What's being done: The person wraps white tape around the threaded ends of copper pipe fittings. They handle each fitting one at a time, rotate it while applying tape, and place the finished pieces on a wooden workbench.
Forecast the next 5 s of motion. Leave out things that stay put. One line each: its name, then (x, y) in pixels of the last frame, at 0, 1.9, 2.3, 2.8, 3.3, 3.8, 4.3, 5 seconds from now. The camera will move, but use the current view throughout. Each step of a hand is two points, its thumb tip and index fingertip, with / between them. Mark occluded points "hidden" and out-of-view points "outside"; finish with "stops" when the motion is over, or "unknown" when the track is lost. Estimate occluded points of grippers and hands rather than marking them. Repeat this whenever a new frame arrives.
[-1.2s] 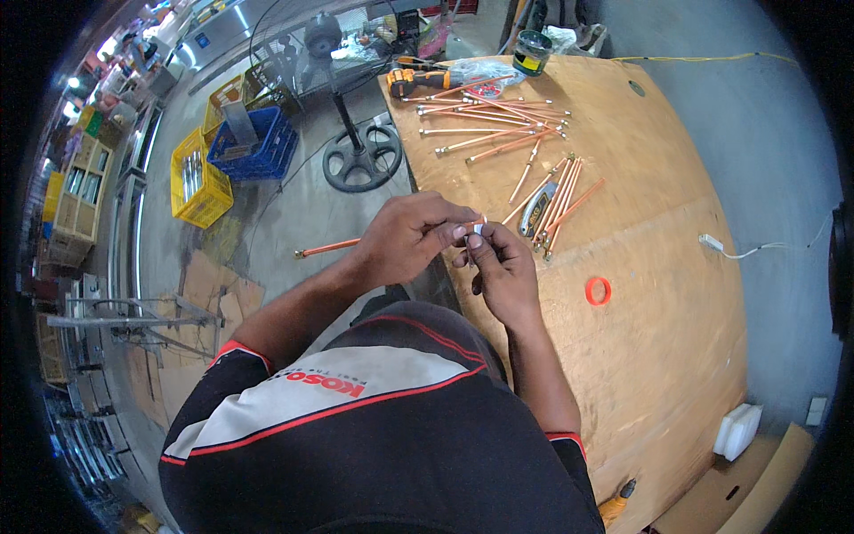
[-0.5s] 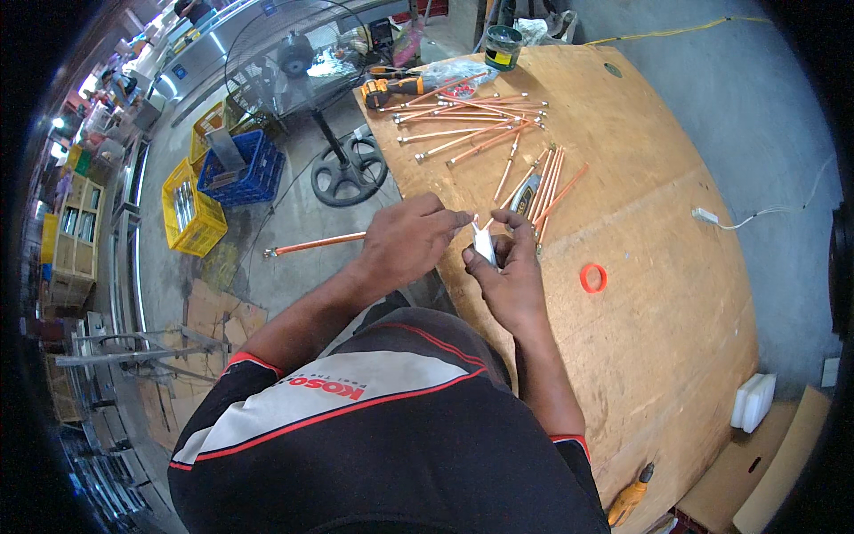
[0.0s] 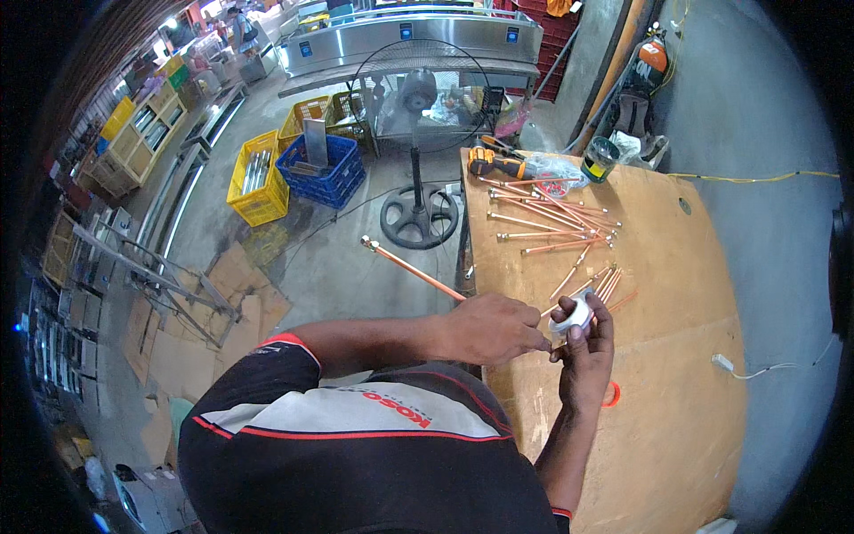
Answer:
copper pipe with end nuts: (454, 295) (453, 291) (451, 286) (450, 284) (452, 265) (461, 286) (453, 276) (452, 265)
roll of white thread tape: (575, 314) (576, 324) (546, 328) (562, 334) (533, 341) (567, 322) (544, 347) (523, 353)
left hand: (527, 353)/(539, 349) (525, 345)/(533, 339) (532, 333)/(538, 324) (525, 337)/(523, 329) (532, 311)/(531, 301) (530, 354)/(528, 343) (528, 327)/(531, 317) (533, 317)/(530, 305)
right hand: (570, 323)/(586, 296) (566, 333)/(611, 297) (539, 338)/(566, 306) (550, 345)/(599, 307) (535, 348)/(570, 315) (557, 327)/(591, 293) (527, 362)/(577, 315) (548, 347)/(558, 318)

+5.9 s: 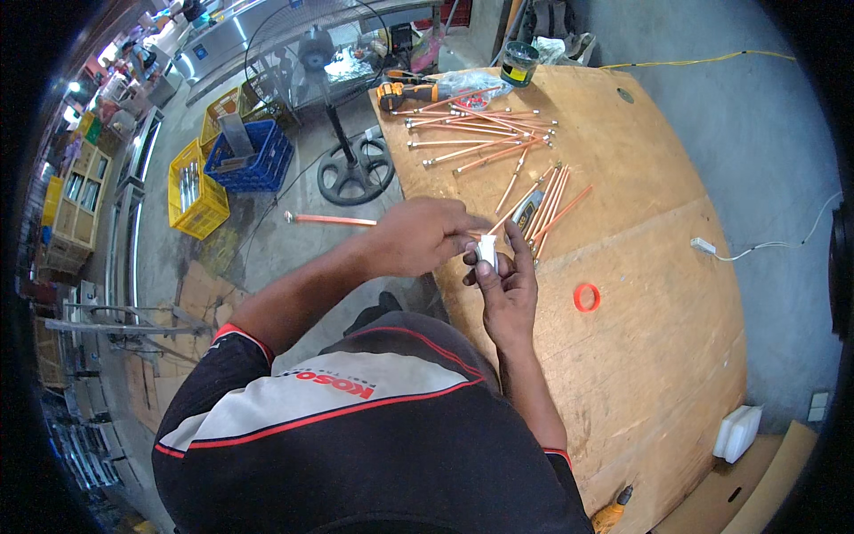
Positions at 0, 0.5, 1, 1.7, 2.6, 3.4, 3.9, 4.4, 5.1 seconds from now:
copper pipe with end nuts: (378, 224) (359, 220) (456, 170) (568, 212) (538, 158) (499, 167) (509, 175) (515, 168) (511, 175)
roll of white thread tape: (486, 255) (484, 268) (491, 240) (587, 300) (517, 214) (543, 191) (541, 194) (543, 192) (544, 182)
left hand: (471, 244)/(481, 228) (415, 192)/(416, 190) (436, 86)/(441, 89) (543, 147)/(563, 172) (536, 164)/(546, 169) (528, 192)/(541, 180) (526, 188)/(524, 187) (518, 168)/(527, 161) (516, 176)/(539, 172)
right hand: (483, 257)/(504, 224) (497, 264)/(504, 237) (476, 248)/(481, 234) (622, 314)/(603, 292) (505, 221)/(525, 204) (528, 213)/(582, 181) (531, 200)/(547, 179) (541, 186)/(544, 192) (537, 183)/(538, 186)

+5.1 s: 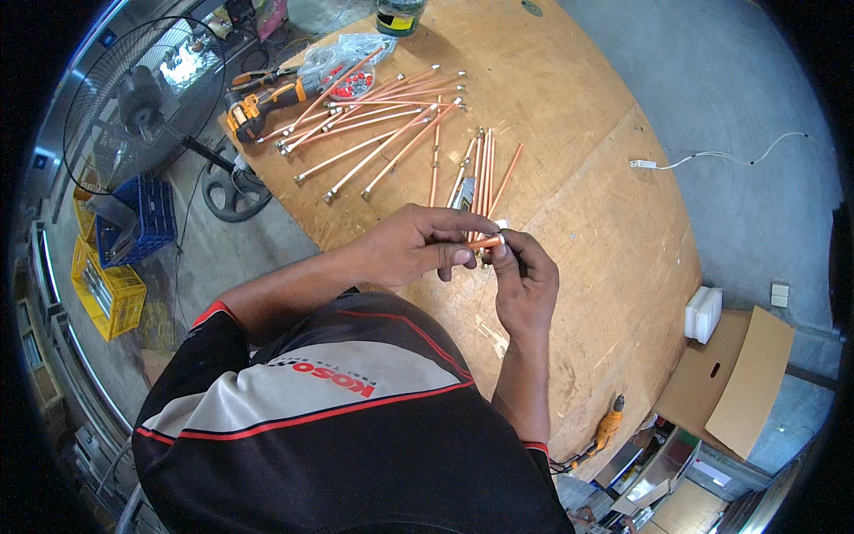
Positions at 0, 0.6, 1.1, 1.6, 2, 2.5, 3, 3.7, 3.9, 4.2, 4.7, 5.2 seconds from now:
copper pipe with end nuts: (460, 247) (384, 220) (380, 208) (380, 207) (380, 203) (381, 211) (378, 217) (376, 197) (374, 220) (379, 215) (374, 199) (380, 204)
roll of white thread tape: (500, 234) (499, 243) (520, 237) (507, 240) (488, 253) (503, 257) (498, 241) (498, 260) (532, 244) (508, 234) (490, 255) (515, 236)
left hand: (471, 255)/(494, 226) (464, 234)/(493, 219) (455, 245)/(483, 242) (456, 255)/(490, 252) (458, 234)/(488, 229) (453, 249)/(467, 247) (452, 264)/(475, 258) (459, 238)/(461, 231) (454, 261)/(459, 255) (458, 265)/(469, 257) (459, 233)/(467, 222) (457, 260)/(466, 251)
right hand: (493, 242)/(492, 236) (487, 249)/(514, 215) (507, 247)/(534, 205) (515, 241)/(513, 214) (475, 266)/(508, 222) (490, 271)/(523, 216) (530, 245)/(514, 203) (486, 277)/(520, 217) (516, 259)/(549, 207) (496, 241)/(526, 199) (476, 273)/(523, 217) (519, 235)/(535, 195)

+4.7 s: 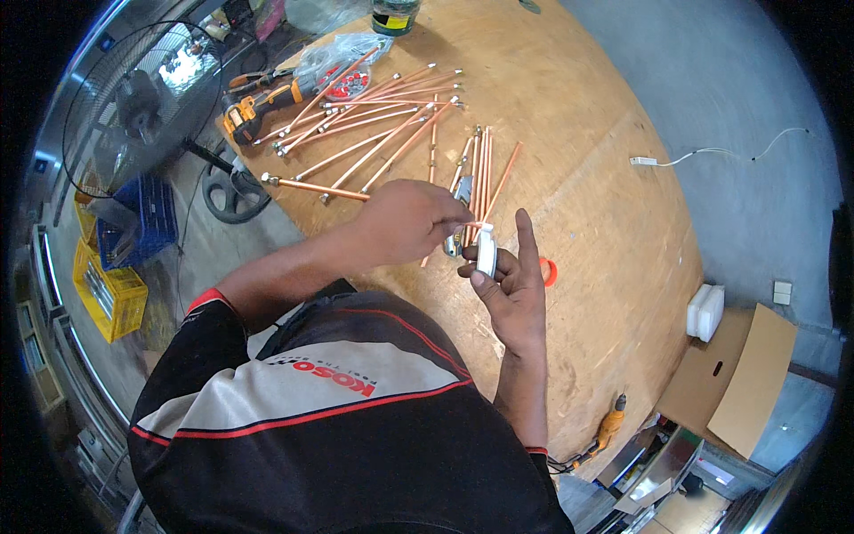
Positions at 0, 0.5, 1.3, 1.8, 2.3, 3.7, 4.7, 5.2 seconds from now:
copper pipe with end nuts: (368, 199) (374, 204) (367, 196) (371, 205) (358, 201) (523, 212) (551, 360) (527, 400)
roll of white thread tape: (486, 255) (511, 235) (496, 257) (495, 236) (463, 249) (507, 326) (534, 359) (552, 380)
left hand: (454, 233)/(462, 222) (452, 260)/(461, 251) (448, 246)/(453, 237) (453, 260)/(459, 253) (443, 242)/(445, 234) (586, 163)/(593, 163) (591, 289)/(588, 291) (524, 398)/(556, 381)
right hand: (471, 273)/(519, 215) (514, 234)/(532, 193) (485, 260)/(522, 213) (502, 238)/(528, 200) (465, 256)/(492, 220) (489, 326)/(501, 319) (576, 351)/(553, 347) (536, 383)/(504, 395)

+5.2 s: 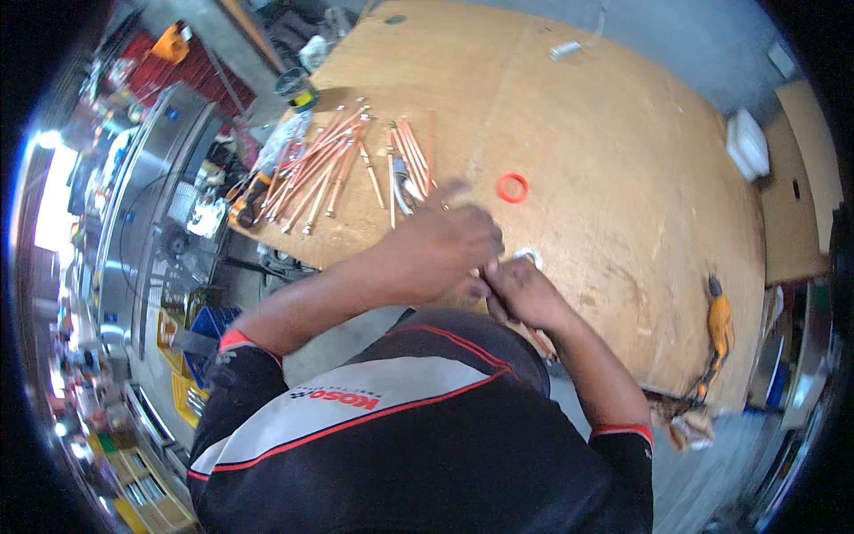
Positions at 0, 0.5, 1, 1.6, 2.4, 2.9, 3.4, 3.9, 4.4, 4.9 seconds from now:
copper pipe with end nuts: (491, 286) (481, 241) (506, 275) (426, 194) (378, 179) (411, 232) (413, 224) (409, 219) (388, 277) (364, 269)
left hand: (478, 280)/(494, 241) (445, 244)/(437, 217) (411, 269)/(387, 234) (454, 240)/(489, 200) (404, 196)/(407, 181) (421, 242)/(423, 232) (421, 234)/(423, 221) (414, 232)/(417, 213) (466, 282)/(464, 263) (423, 272)/(413, 250)
right hand: (481, 258)/(484, 301) (552, 289)/(539, 284) (589, 304)/(592, 296) (533, 241)/(545, 243) (530, 169)/(519, 216) (466, 254)/(460, 214) (467, 235)/(454, 224) (482, 228)/(484, 227) (476, 276)/(490, 269) (564, 250)/(569, 252)

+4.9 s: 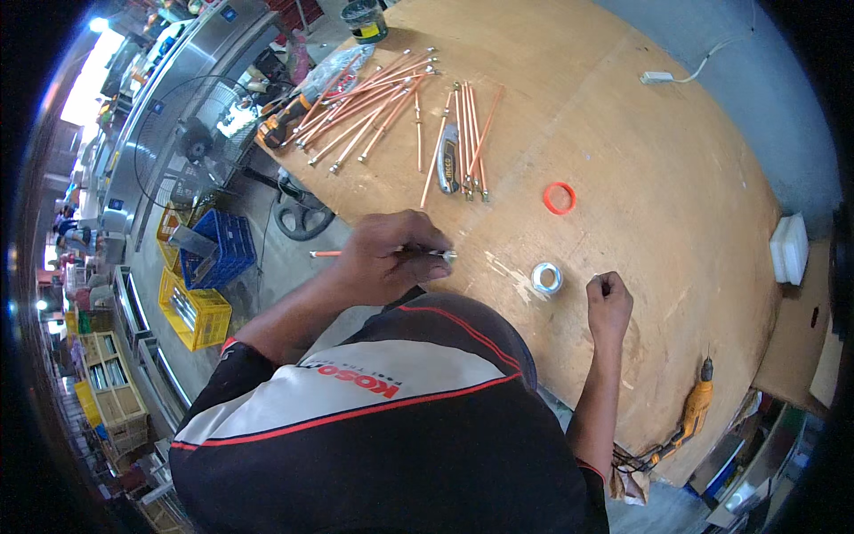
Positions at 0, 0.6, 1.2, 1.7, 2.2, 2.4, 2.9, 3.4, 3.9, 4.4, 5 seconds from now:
copper pipe with end nuts: (380, 254) (437, 262) hidden hidden hidden hidden hidden hidden hidden hidden hidden
roll of white thread tape: (546, 278) (535, 272) (541, 274) (545, 278) (546, 277) (548, 277) (470, 219) (302, 206) (240, 212) (254, 193) (251, 156)
copper pipe with end nuts: (419, 131) (419, 131) (419, 131) (419, 131) (413, 114) (393, 148) (394, 229) (269, 231) (221, 253) (234, 242) (235, 210)
left hand: (443, 275)/(439, 249) (447, 246)/(455, 254) (374, 65)/(365, 58) (422, 153)/(406, 145) (404, 116)/(415, 113) (379, 132)/(382, 127) (449, 238)/(449, 200) (304, 235)/(298, 195) (244, 234)/(233, 204) (259, 210)/(249, 192) (248, 187)/(242, 168)
right hand: (587, 281)/(591, 284) (522, 262)/(521, 257) (527, 293)/(532, 281) (534, 298)/(542, 284) (537, 286)/(548, 270) (535, 291)/(546, 279) (461, 263)/(470, 240) (315, 234)/(327, 208) (265, 233)/(253, 212) (278, 207)/(266, 194) (279, 180)/(262, 165)

